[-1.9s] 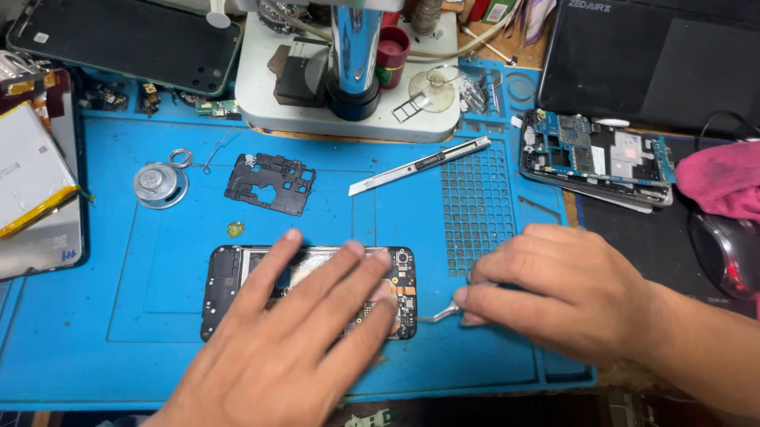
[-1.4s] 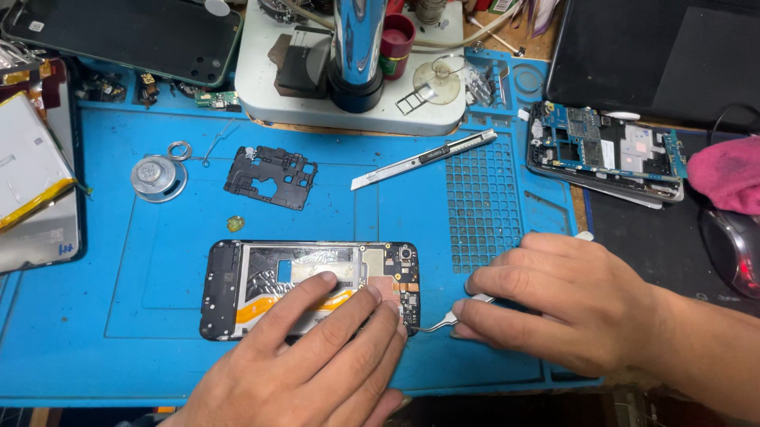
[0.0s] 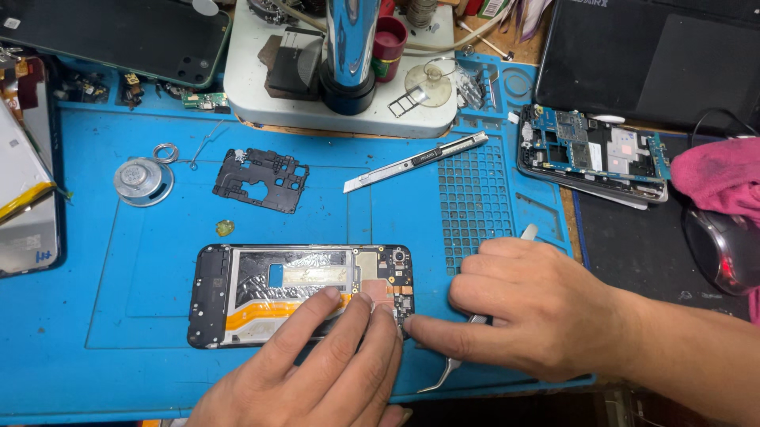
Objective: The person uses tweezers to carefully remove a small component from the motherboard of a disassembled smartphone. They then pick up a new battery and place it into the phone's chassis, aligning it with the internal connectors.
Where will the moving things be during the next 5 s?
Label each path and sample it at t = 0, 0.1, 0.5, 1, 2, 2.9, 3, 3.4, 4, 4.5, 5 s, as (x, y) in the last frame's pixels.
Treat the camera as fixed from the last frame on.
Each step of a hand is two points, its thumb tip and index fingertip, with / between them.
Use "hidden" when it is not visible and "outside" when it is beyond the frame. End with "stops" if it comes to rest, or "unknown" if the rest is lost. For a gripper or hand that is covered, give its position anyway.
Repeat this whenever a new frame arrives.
curved metal tweezers: (480, 319) (480, 319) (482, 321) (484, 329) (488, 328) (489, 322) (488, 323) (485, 342) (488, 339) stops
left hand: (411, 405)/(380, 318) (411, 405)/(381, 318) (411, 404)/(383, 318) (405, 398)/(383, 315) (393, 393)/(384, 331) (387, 381)/(385, 328) (388, 381)/(384, 329) (404, 401)/(384, 322) (404, 407)/(383, 322) (405, 408)/(385, 323) (401, 402)/(384, 321)
right hand: (448, 361)/(415, 326) (447, 363)/(415, 324) (451, 361)/(417, 325) (456, 352)/(419, 325) (462, 348)/(421, 324) (463, 345)/(422, 326) (464, 347)/(421, 325) (456, 356)/(421, 324) stops

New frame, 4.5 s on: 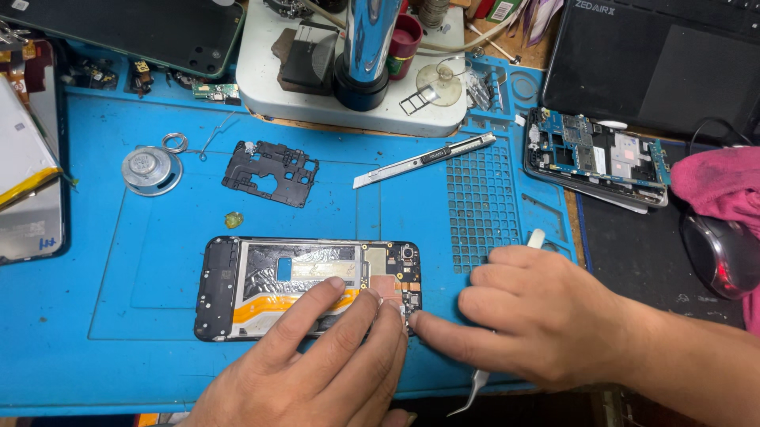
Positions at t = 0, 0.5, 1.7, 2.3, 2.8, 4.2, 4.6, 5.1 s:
black smartphone chassis with exposed motherboard: (309, 289) (307, 288) (304, 288) (303, 288) (303, 288) (315, 318) (371, 326) outside
curved metal tweezers: (495, 332) (496, 333) (495, 319) (492, 330) (496, 327) (485, 250) (478, 237) (484, 255)
left hand: (410, 404)/(391, 319) (406, 398)/(390, 318) (408, 415)/(381, 327) (408, 411)/(382, 325) (406, 420)/(384, 326) (315, 349)/(299, 230) (337, 344)/(325, 246) (282, 316)/(217, 216)
right hand: (470, 349)/(426, 318) (464, 349)/(424, 319) (466, 339)/(424, 325) (465, 343)/(424, 321) (466, 341)/(424, 321) (478, 276)/(478, 228) (456, 343)/(442, 257) (474, 335)/(471, 245)

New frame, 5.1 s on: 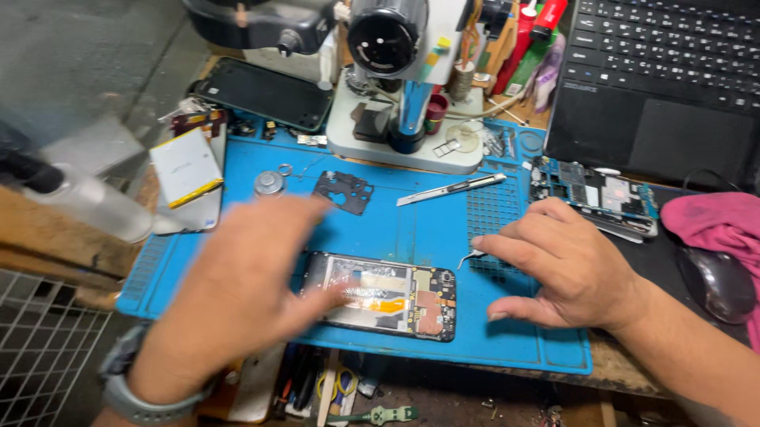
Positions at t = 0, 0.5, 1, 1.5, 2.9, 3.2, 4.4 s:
black smartphone chassis with exposed motherboard: (375, 295) (375, 295) (375, 295) (375, 295) (375, 295) (375, 295) (418, 303)
phone display panel with orange flex cable: (196, 204) (196, 204) (205, 158) (208, 179) (618, 207) (603, 187) (604, 179)
silver phone battery with yellow edges: (185, 167) (183, 160) (189, 155) (209, 164) (227, 183) stops
left hand: (342, 278)/(311, 208) (230, 203)/(182, 198) (183, 198)/(183, 211) (181, 200)/(158, 190) (670, 334)/(647, 160) (564, 314)/(616, 229) (432, 352)/(446, 262)
right hand: (485, 319)/(478, 243) (483, 301)/(476, 241) (484, 294)/(480, 239) (483, 285)/(480, 231) (545, 280)/(627, 191) (642, 227)/(594, 152) (668, 170)/(568, 146)

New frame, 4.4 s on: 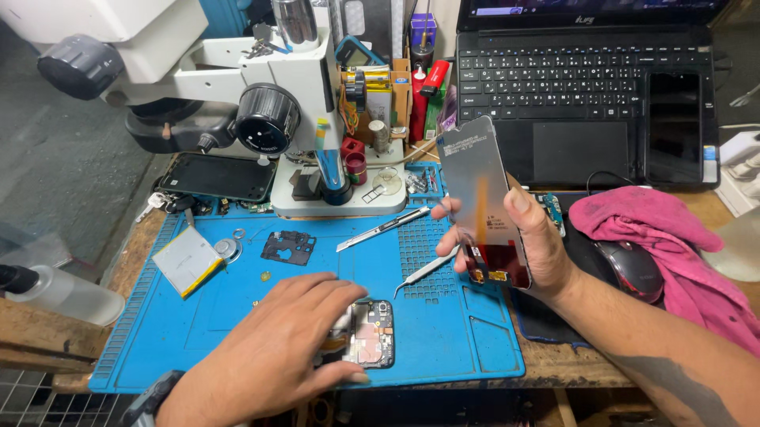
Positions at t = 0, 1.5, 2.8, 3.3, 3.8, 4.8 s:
black smartphone chassis with exposed motherboard: (332, 333) (305, 279) (280, 266) (258, 259) (290, 263) (285, 252)
phone display panel with orange flex cable: (484, 202) (489, 175) (335, 265) (331, 271) (320, 265) (294, 253)
left hand: (364, 378)/(365, 294) (314, 349)/(293, 279) (277, 300)/(262, 226) (250, 292)/(233, 216) (308, 307)/(278, 235) (316, 286)/(259, 228)
right hand: (514, 188)/(456, 180) (505, 237)/(467, 136) (345, 334)/(333, 231) (346, 345)/(331, 241) (331, 344)/(320, 232) (326, 324)/(302, 254)

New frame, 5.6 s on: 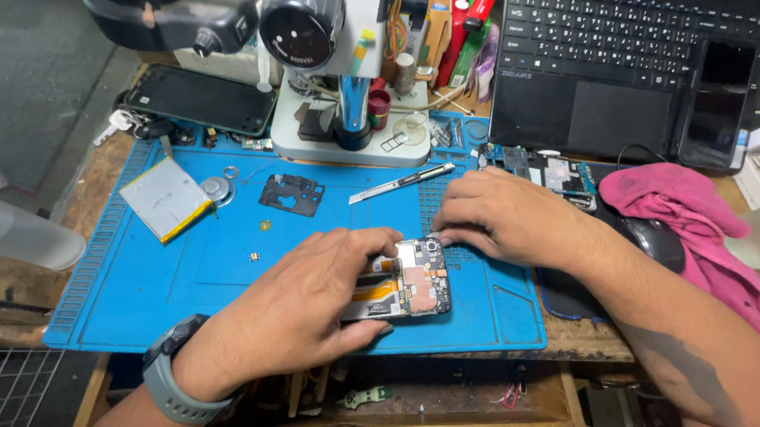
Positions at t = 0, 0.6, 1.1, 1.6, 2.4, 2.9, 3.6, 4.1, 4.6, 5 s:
black smartphone chassis with exposed motherboard: (370, 282) (346, 284) (339, 284) (338, 285) (345, 285) (345, 283) (344, 282) (346, 287) (331, 287) (337, 294)
left hand: (379, 329)/(389, 239) (378, 342)/(376, 261) (375, 337)/(366, 269) (361, 299)/(366, 266) (353, 297)/(361, 276) (352, 299)/(360, 279) (360, 291)/(364, 268) (357, 289)/(362, 264) (360, 301)/(348, 285) (141, 243)/(159, 179)
right hand: (442, 246)/(440, 230) (429, 282)/(399, 265) (429, 290)/(389, 274) (429, 287)/(389, 273) (431, 292)/(388, 272) (429, 292)/(388, 272) (425, 299)/(389, 276) (430, 302)/(390, 270) (418, 312)/(384, 281) (430, 322)/(393, 275)

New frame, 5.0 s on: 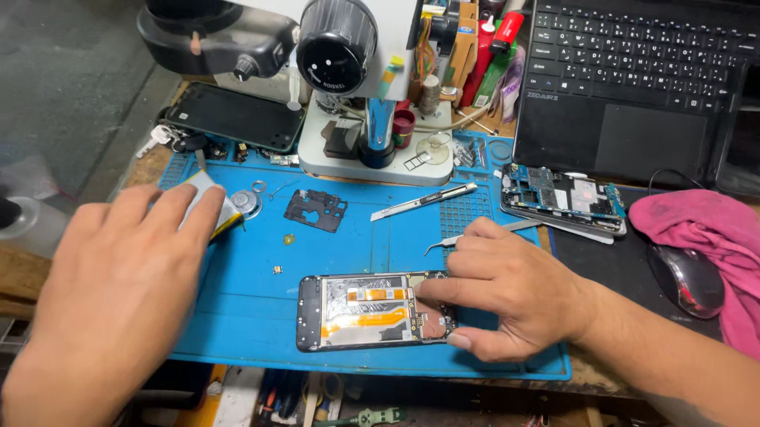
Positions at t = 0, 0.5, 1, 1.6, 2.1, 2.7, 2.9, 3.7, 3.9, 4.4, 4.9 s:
black smartphone chassis with exposed motherboard: (375, 311) (381, 310) (386, 317) (448, 324) (448, 324) (411, 303) (405, 302) (403, 303) (401, 303) (394, 304) (389, 305)
silver phone battery with yellow edges: (211, 199) (195, 219) (179, 239) (413, 263) (421, 281) (394, 303) (391, 301) (390, 298) (385, 298) (380, 299) (378, 298)
left hand: (188, 248)/(209, 189) (187, 218)/(193, 198) (162, 243)/(149, 235) (410, 313)/(410, 285) (386, 323)/(393, 275) (376, 347)/(379, 300) (375, 347)/(380, 300) (405, 387)/(425, 333) (406, 387)/(418, 335) (406, 383)/(405, 340) (410, 389)/(407, 342)
right hand: (458, 342)/(423, 293) (447, 340)/(419, 301) (453, 335)/(422, 279) (450, 262)/(416, 230) (463, 253)/(441, 222) (461, 310)/(452, 284) (461, 321)/(452, 297) (461, 311)/(440, 298) (459, 319)/(437, 305) (457, 343)/(430, 320) (457, 349)/(425, 320)

